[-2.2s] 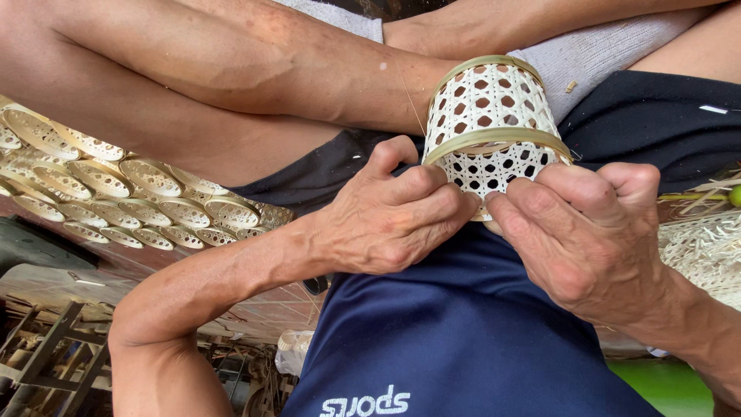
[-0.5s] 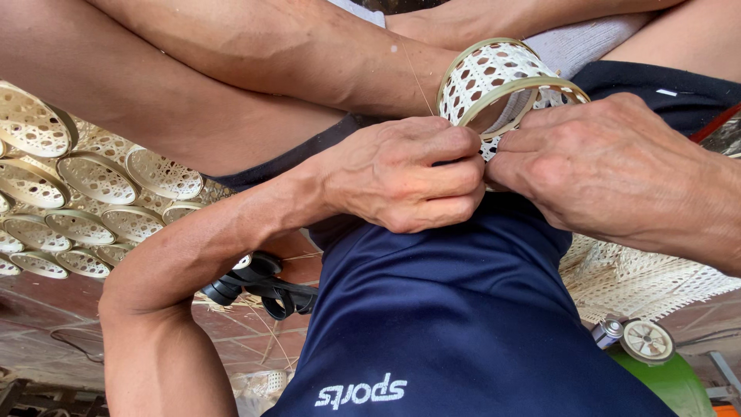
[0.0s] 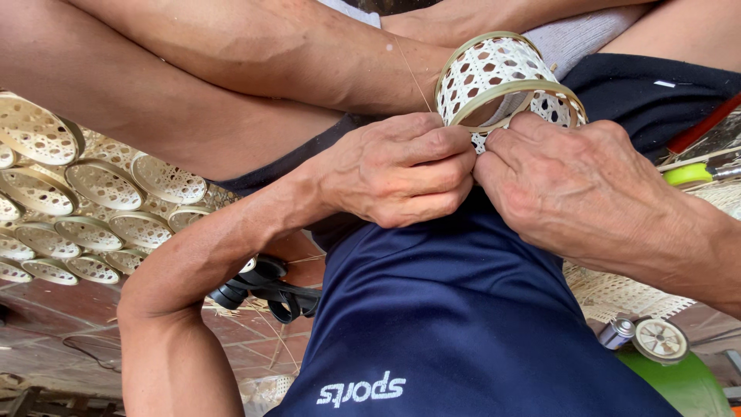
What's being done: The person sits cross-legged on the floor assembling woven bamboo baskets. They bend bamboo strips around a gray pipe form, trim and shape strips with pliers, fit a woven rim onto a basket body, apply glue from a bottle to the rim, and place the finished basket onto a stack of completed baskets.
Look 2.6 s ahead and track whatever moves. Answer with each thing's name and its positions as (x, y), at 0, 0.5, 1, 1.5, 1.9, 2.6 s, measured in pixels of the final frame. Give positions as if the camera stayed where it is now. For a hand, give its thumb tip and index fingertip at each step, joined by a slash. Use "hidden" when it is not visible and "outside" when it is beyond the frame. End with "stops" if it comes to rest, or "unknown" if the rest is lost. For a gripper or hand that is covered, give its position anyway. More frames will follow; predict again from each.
open-weave bamboo basket body: (505, 88) (502, 90) (504, 98) (495, 114) (483, 121) (491, 112)
left hand: (439, 189)/(455, 170) (441, 189)/(452, 174) (445, 192)/(462, 175) (436, 219)/(447, 193) (427, 223)/(428, 202) (433, 198)/(424, 201)
right hand: (510, 179)/(512, 176) (503, 177)/(507, 174) (506, 174)/(505, 167) (517, 206)/(503, 178) (511, 197)/(497, 178) (513, 190)/(509, 162)

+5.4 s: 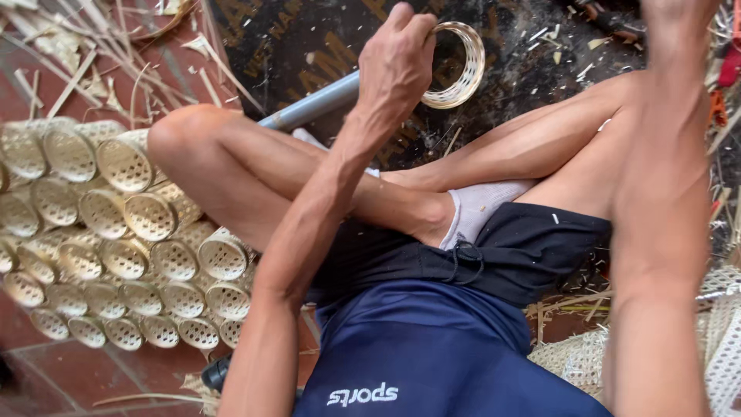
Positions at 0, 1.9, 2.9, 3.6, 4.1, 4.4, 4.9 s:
open-weave bamboo basket body: (454, 65) (441, 97) (457, 87) (457, 88) (463, 91) stops
left hand: (437, 34)/(435, 21) (431, 83)/(411, 53) (420, 89)/(427, 75) (426, 94)/(423, 91) (440, 98)/(429, 72) (443, 97)/(433, 64) (451, 94)/(432, 73)

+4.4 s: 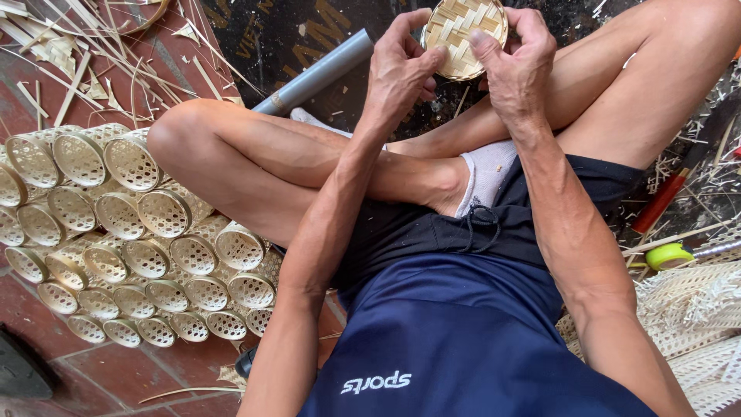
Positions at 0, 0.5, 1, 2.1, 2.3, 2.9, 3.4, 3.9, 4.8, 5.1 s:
open-weave bamboo basket body: (464, 41) (465, 44) (465, 44) (463, 55) (467, 54) (465, 45) (477, 38) (454, 22) (448, 41) (451, 43)
round woven bamboo disc: (464, 36) (465, 42) (467, 41) (463, 57) (467, 52) (465, 42) (476, 32) (455, 26) (446, 42) (450, 46)
left hand: (444, 49)/(430, 15) (452, 44)/(430, 25) (442, 57)/(430, 20) (453, 23)/(458, 14) (449, 30)/(452, 12) (452, 31)/(437, 6) (454, 60)/(435, 9) (446, 56)/(408, 4) (426, 19)/(418, 12) (429, 23)/(418, 21)
right hand: (470, 31)/(489, 18) (457, 32)/(475, 16) (454, 35)/(481, 19) (472, 17)/(477, 29) (490, 15)/(486, 28) (491, 15)/(505, 6) (469, 52)/(494, 7) (473, 20)/outside (467, 7)/outside (468, 5)/(470, 2)

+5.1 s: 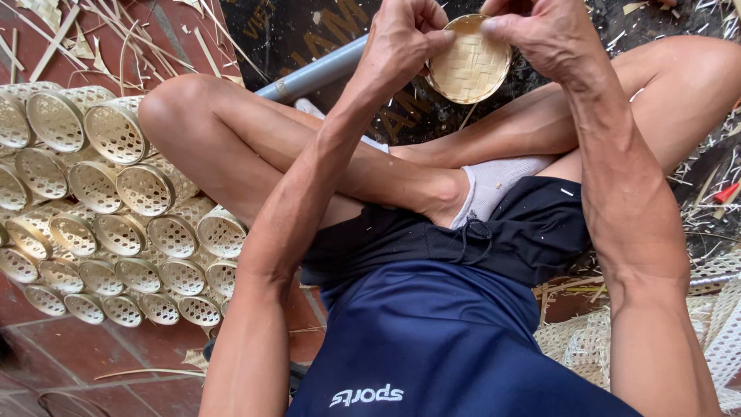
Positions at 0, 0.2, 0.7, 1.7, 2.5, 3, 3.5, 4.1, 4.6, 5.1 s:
open-weave bamboo basket body: (468, 60) (476, 67) (476, 78) (471, 57) stops
round woven bamboo disc: (468, 64) (477, 71) (477, 80) (469, 62) stops
gray plastic pipe: (315, 74) (315, 74) (315, 74) (315, 74) (313, 27) outside (402, 146) (430, 168) (409, 200) (436, 322)
thin bamboo strip: hidden hidden hidden hidden hidden outside (581, 271) (561, 203) (517, 271) (441, 219)
left hand: (448, 35)/(437, 32) (450, 62)/(438, 27) (448, 78)/(444, 44) (444, 62)/(440, 32) (346, 17)/(342, 2) outside (404, 150)/(427, 79) (427, 157)/(459, 162) (387, 192)/(443, 202) (380, 302)/(450, 306)
right hand: (489, 25)/(492, 21) (502, 60)/(510, 48) (491, 86)/(503, 63) (513, 51)/(512, 34) unknown

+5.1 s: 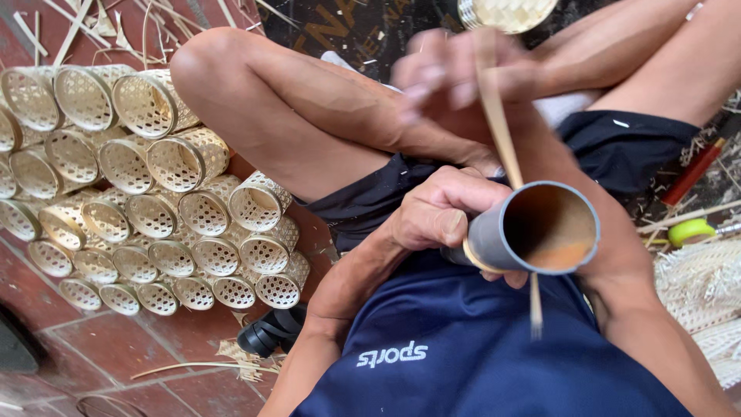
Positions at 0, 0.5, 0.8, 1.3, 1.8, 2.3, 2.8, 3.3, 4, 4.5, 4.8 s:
gray plastic pipe: (509, 235) (479, 66) (491, 36) (547, 168) (567, 173) (526, 63) (539, 138) outside outside outside outside
thin bamboo strip: (500, 133) (437, 72) (536, 137) (524, 189) (530, 178) (521, 71) (531, 140) (428, 3) outside outside outside
left hand: (443, 223)/(514, 232) (477, 101)/(472, 45) (480, 82)/(464, 10) (498, 184)/(530, 189) (523, 189)/(559, 137) (523, 104)/(513, 6) (505, 136)/(531, 157) outside outside outside outside

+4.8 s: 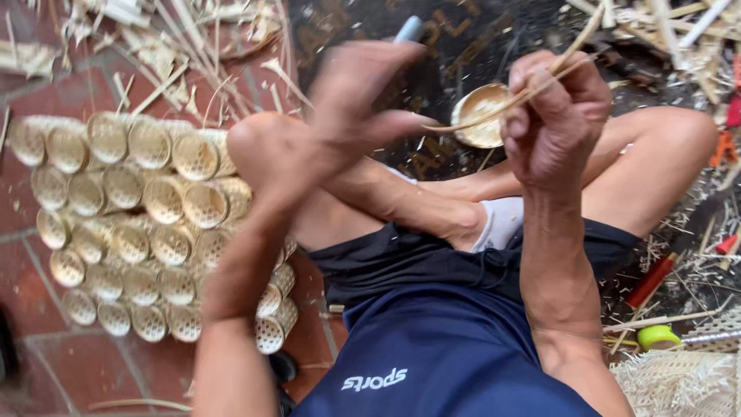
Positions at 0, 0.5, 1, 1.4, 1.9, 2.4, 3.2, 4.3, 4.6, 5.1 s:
thin bamboo strip: (509, 105) (594, 38) (465, 125) (387, 151) (344, 156) (333, 170) (383, 224) (316, 169) (315, 170) (320, 176)
dark metal pliers: (625, 67) (625, 67) (625, 67) (625, 67) (526, 157) (457, 206) (469, 221) (436, 196) (441, 205) (433, 216)
left hand: (408, 109)/(393, 49) (267, 93)/(287, 91) (367, 85)/(393, 61) (382, 162)/(389, 143) (420, 181)/(424, 169) (417, 199)/(417, 189) (362, 180)/(347, 168) (400, 195)/(397, 182) (402, 204)/(399, 194) (402, 219)/(394, 214)
right hand: (550, 79)/(542, 93) (726, 43)/(701, 49) (526, 108)/(501, 113) (638, 70)/(651, 46) (545, 184)/(542, 177) (482, 223)/(475, 220) (486, 233)/(485, 234) (463, 210)/(458, 201) (472, 220)/(465, 216) (465, 241)/(462, 242)

